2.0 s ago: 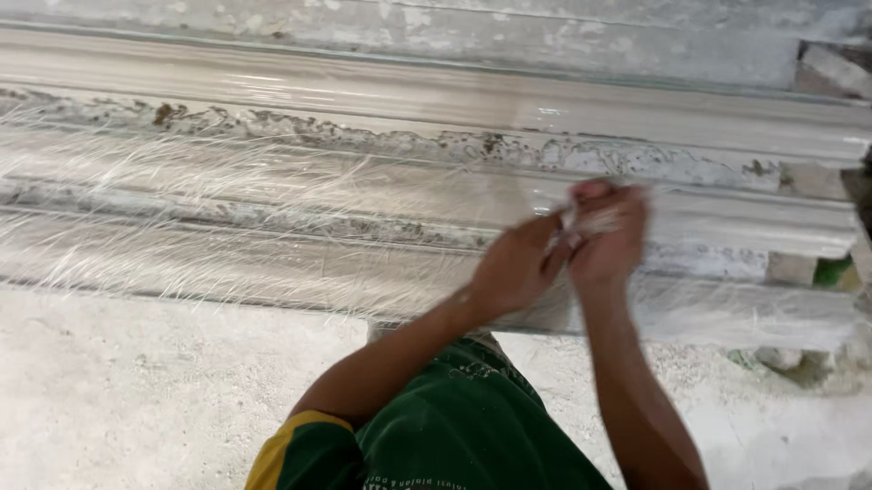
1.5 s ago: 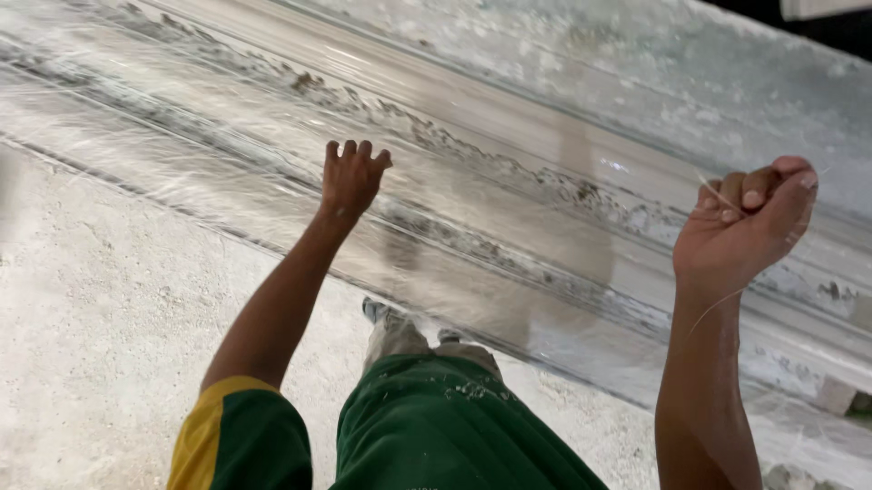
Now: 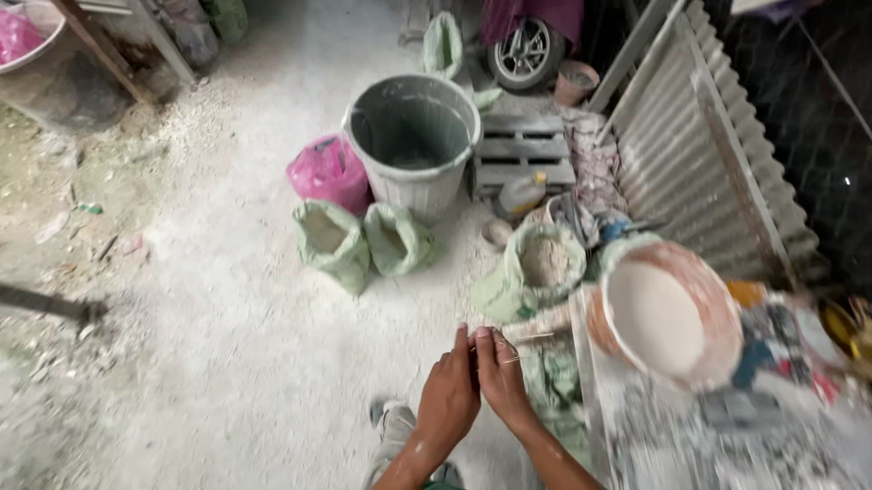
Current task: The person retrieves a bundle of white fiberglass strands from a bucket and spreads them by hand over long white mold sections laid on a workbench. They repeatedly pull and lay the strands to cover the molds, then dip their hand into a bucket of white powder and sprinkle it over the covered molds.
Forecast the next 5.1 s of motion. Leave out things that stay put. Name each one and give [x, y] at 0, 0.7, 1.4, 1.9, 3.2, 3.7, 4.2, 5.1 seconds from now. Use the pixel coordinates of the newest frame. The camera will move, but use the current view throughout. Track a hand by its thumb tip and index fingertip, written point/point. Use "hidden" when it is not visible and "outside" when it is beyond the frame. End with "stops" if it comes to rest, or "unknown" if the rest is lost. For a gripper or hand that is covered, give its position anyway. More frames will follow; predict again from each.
bundle of white fiberglass strands: hidden hidden [436, 222] [422, 187] [449, 96] [467, 64] outside [500, 245]
left hand: [476, 369]/[460, 325] [406, 136]/[405, 144] [441, 231]/[414, 220] [406, 198]/[405, 188] [453, 71]/[452, 55] [451, 90]/[449, 80] [424, 135]/[402, 119] [462, 290]/[458, 301]
right hand: [480, 330]/[466, 344] [440, 156]/[454, 144] [463, 213]/[465, 215] [456, 208]/[458, 210] [446, 123]/[443, 108] [457, 66]/[455, 55] outside [488, 246]/[489, 236]

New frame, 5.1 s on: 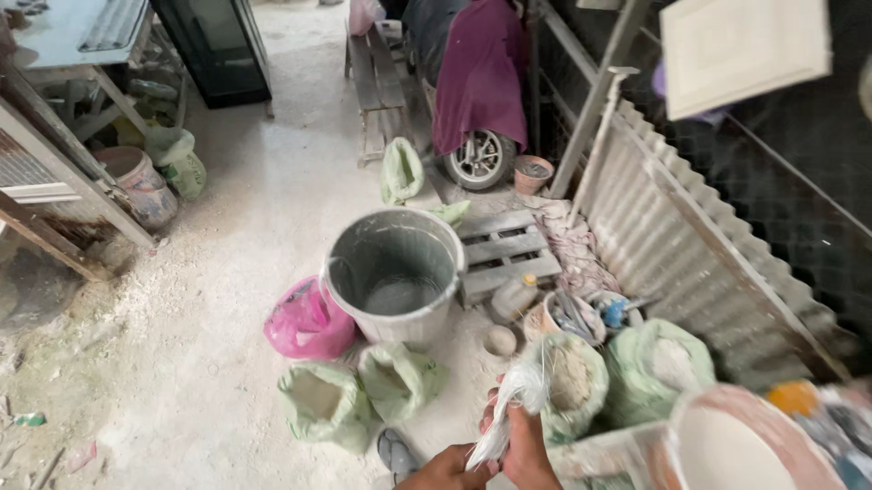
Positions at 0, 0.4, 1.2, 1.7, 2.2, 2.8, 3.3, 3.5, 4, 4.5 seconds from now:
bundle of white fiberglass strands: [518, 395] outside outside hidden hidden hidden hidden hidden hidden hidden
left hand: [493, 468]/[490, 477] outside outside unknown
right hand: [506, 399]/[503, 384] outside outside unknown

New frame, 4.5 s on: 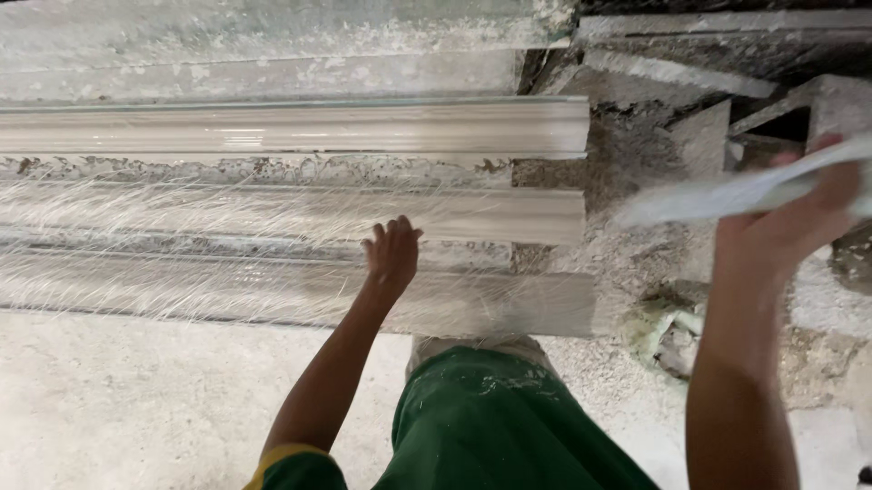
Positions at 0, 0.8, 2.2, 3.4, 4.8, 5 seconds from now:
bundle of white fiberglass strands: [770, 188] [671, 217] outside [757, 168] outside outside
left hand: [422, 224]/[414, 208] [538, 254]/[536, 236] [509, 212]/[502, 211] [390, 209]/[391, 203] outside outside
right hand: [835, 161]/[825, 147] [687, 202]/[703, 177] outside [780, 153]/[759, 139] outside outside

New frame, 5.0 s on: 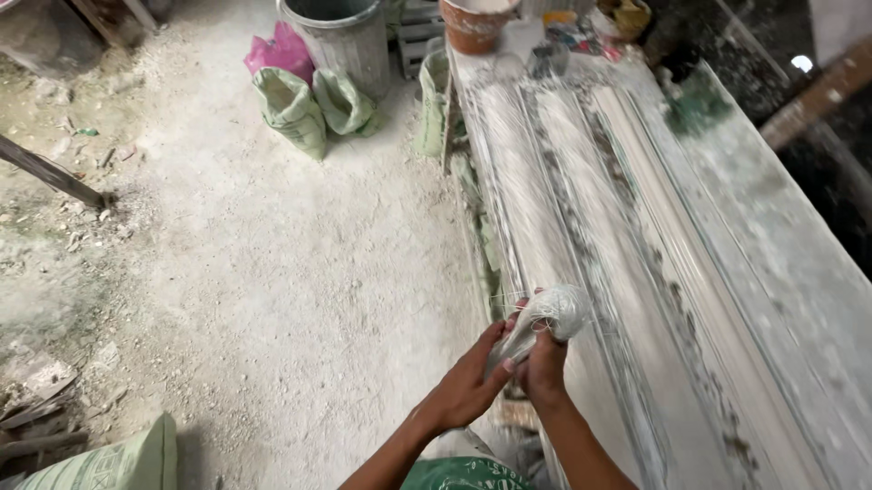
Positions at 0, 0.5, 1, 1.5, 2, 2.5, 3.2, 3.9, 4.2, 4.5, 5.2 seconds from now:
bundle of white fiberglass strands: [542, 317] [528, 201] [594, 193] [784, 265] [697, 164] [669, 166] [704, 159] [788, 250] outside [801, 266] outside
left hand: [505, 352]/[498, 320] [465, 203]/[462, 218] [530, 160]/[530, 168] [620, 120]/[624, 121] [640, 101]/[644, 109] [627, 124]/[641, 128] [642, 129]/[628, 146] [653, 174]/[656, 180] [663, 141]/[664, 127] [675, 195]/[675, 205] [681, 215]/[677, 221]
right hand: [537, 313]/[540, 293] [535, 198]/[534, 196] [613, 205]/[622, 202] [817, 270]/[820, 269] [718, 198]/[722, 194] [680, 169]/[700, 173] [721, 160]/[743, 170] [813, 241]/[823, 245] outside [836, 282]/[833, 273] outside

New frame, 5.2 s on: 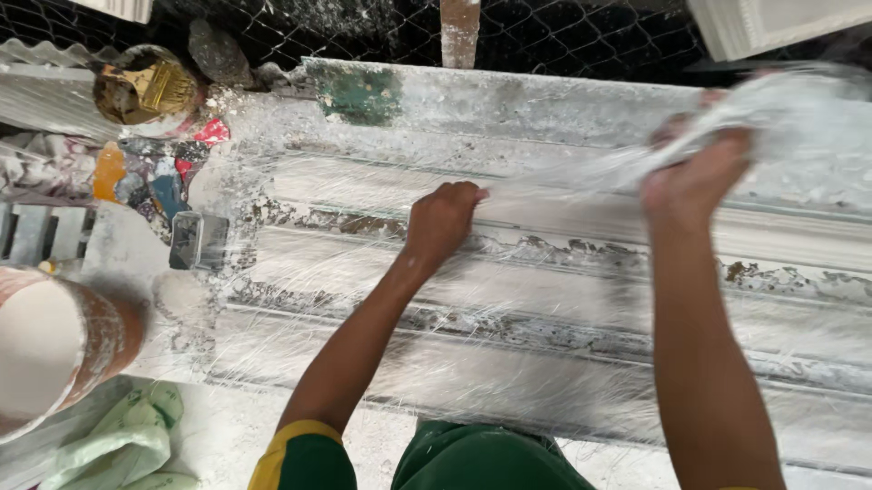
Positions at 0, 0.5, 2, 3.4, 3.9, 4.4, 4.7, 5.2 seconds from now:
bundle of white fiberglass strands: [702, 132] [653, 186] outside outside outside outside outside outside
left hand: [470, 202]/[470, 201] [533, 229]/[542, 234] [588, 208]/[562, 205] [726, 229]/[716, 226] [629, 223]/[613, 228] [740, 244]/[710, 212] [744, 238]/[727, 243] [651, 224]/[633, 212]
right hand: [750, 115]/[716, 104] [693, 180]/[669, 152] outside outside outside outside outside outside

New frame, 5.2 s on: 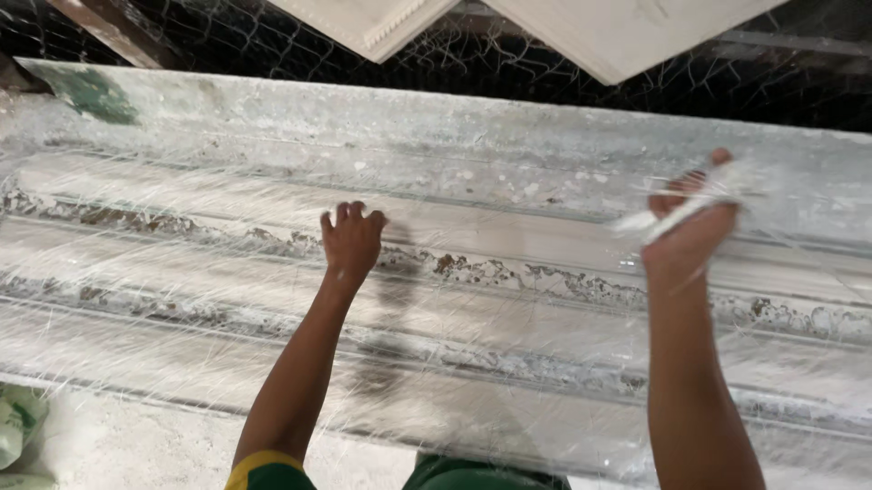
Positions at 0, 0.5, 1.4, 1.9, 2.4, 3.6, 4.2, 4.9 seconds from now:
bundle of white fiberglass strands: [695, 201] [690, 189] [682, 217] [652, 251] outside [779, 275] outside outside
left hand: [382, 219]/[375, 208] [416, 230]/[427, 232] [507, 256]/[512, 266] [585, 280]/[595, 271] [548, 232]/[539, 232] [719, 300]/[714, 278] [741, 281]/[715, 250] [862, 295]/[851, 283]
right hand: [734, 179]/[711, 158] [723, 161]/[708, 133] [719, 197]/[704, 164] [697, 222]/[675, 199] outside [819, 242]/[780, 234] outside outside

